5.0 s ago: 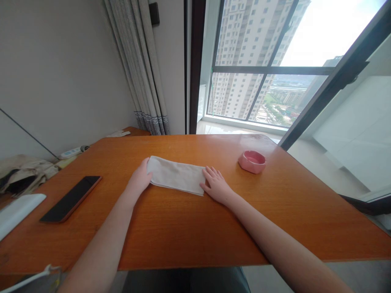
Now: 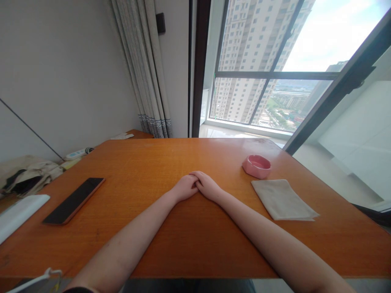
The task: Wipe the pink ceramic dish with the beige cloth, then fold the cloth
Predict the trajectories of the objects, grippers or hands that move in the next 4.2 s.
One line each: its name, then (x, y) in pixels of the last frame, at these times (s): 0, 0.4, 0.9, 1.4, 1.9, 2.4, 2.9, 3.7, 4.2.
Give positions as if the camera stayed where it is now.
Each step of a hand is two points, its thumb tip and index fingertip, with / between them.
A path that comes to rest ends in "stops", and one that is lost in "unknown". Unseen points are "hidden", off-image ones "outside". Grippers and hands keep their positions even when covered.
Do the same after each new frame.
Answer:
beige cloth: (282, 200) (282, 200) (282, 200) (282, 200) (282, 200) (282, 200) (210, 201) (124, 202) (111, 209)
pink ceramic dish: (257, 166) (257, 166) (257, 166) (257, 163) (196, 168) (144, 163) (132, 166) stops
left hand: (198, 186)/(202, 185) (198, 187)/(201, 185) (166, 171)/(167, 167) (176, 179)/(178, 177) (194, 188)/(199, 174) (151, 172)/(147, 171) (140, 172)/(137, 166) (150, 201)/(151, 185) (134, 198)/(136, 193)
right hand: (198, 182)/(189, 176) (198, 182)/(189, 176) (195, 181)/(189, 175) (243, 166)/(249, 162) (197, 183)/(194, 183) (235, 184)/(232, 175) unknown

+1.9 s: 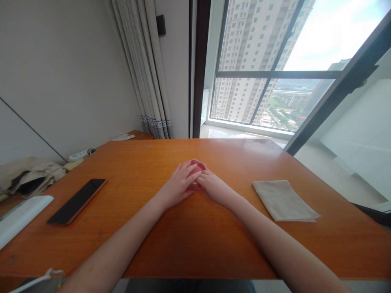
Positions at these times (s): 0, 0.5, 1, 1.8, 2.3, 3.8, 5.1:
beige cloth: (283, 201) (283, 201) (210, 202) (126, 203) (114, 210) (110, 208) (110, 208)
pink ceramic dish: (197, 169) (145, 164) (133, 167) stops
left hand: (195, 189)/(200, 175) (153, 173)/(149, 172) (141, 173)/(139, 167) (151, 201)/(152, 186) (136, 198)/(138, 194) (201, 179)/(204, 178) (145, 171)/(138, 165)
right hand: (198, 184)/(195, 184) (236, 185)/(233, 176) unknown

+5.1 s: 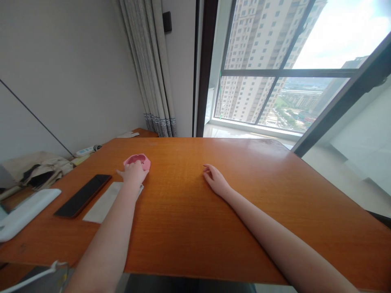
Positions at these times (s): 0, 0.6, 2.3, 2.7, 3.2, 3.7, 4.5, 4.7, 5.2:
beige cloth: (110, 203) (110, 203) (230, 150) (203, 174) (200, 175) (198, 177) stops
pink ceramic dish: (137, 164) (199, 173) (202, 175) (196, 172) (192, 166) stops
left hand: (148, 168)/(142, 162) (203, 187)/(201, 182) (192, 167)/(190, 163) (194, 170)/(195, 165) (189, 167)/(190, 161) (190, 168)/(188, 160) (194, 169)/(185, 159) (191, 168)/(188, 159) (193, 169)/(189, 159)
right hand: (206, 174)/(203, 167) (211, 165)/(208, 163) (223, 160)/(217, 155) (199, 187)/(201, 184) (197, 182)/(194, 184) (196, 183)/(194, 185) (198, 181)/(196, 182) stops

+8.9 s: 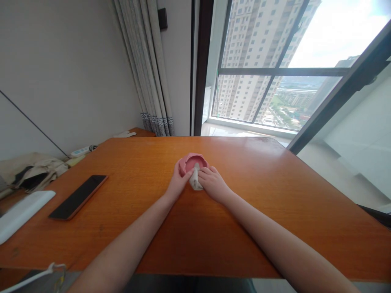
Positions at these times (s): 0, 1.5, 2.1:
beige cloth: (195, 178) (207, 161) (195, 176)
right hand: (197, 182)/(196, 182) (210, 171)/(204, 159) (197, 179)/(191, 173)

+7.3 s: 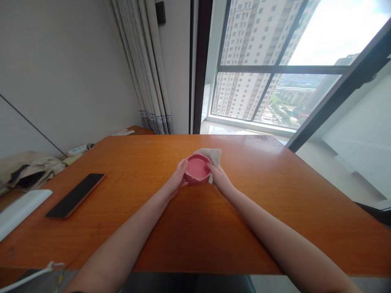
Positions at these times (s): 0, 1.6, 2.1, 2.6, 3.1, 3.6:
beige cloth: (211, 159) (207, 165) (205, 161) (205, 162) (208, 163) (205, 178)
pink ceramic dish: (197, 169) (194, 174) (196, 177) (193, 177) (193, 172) (194, 169)

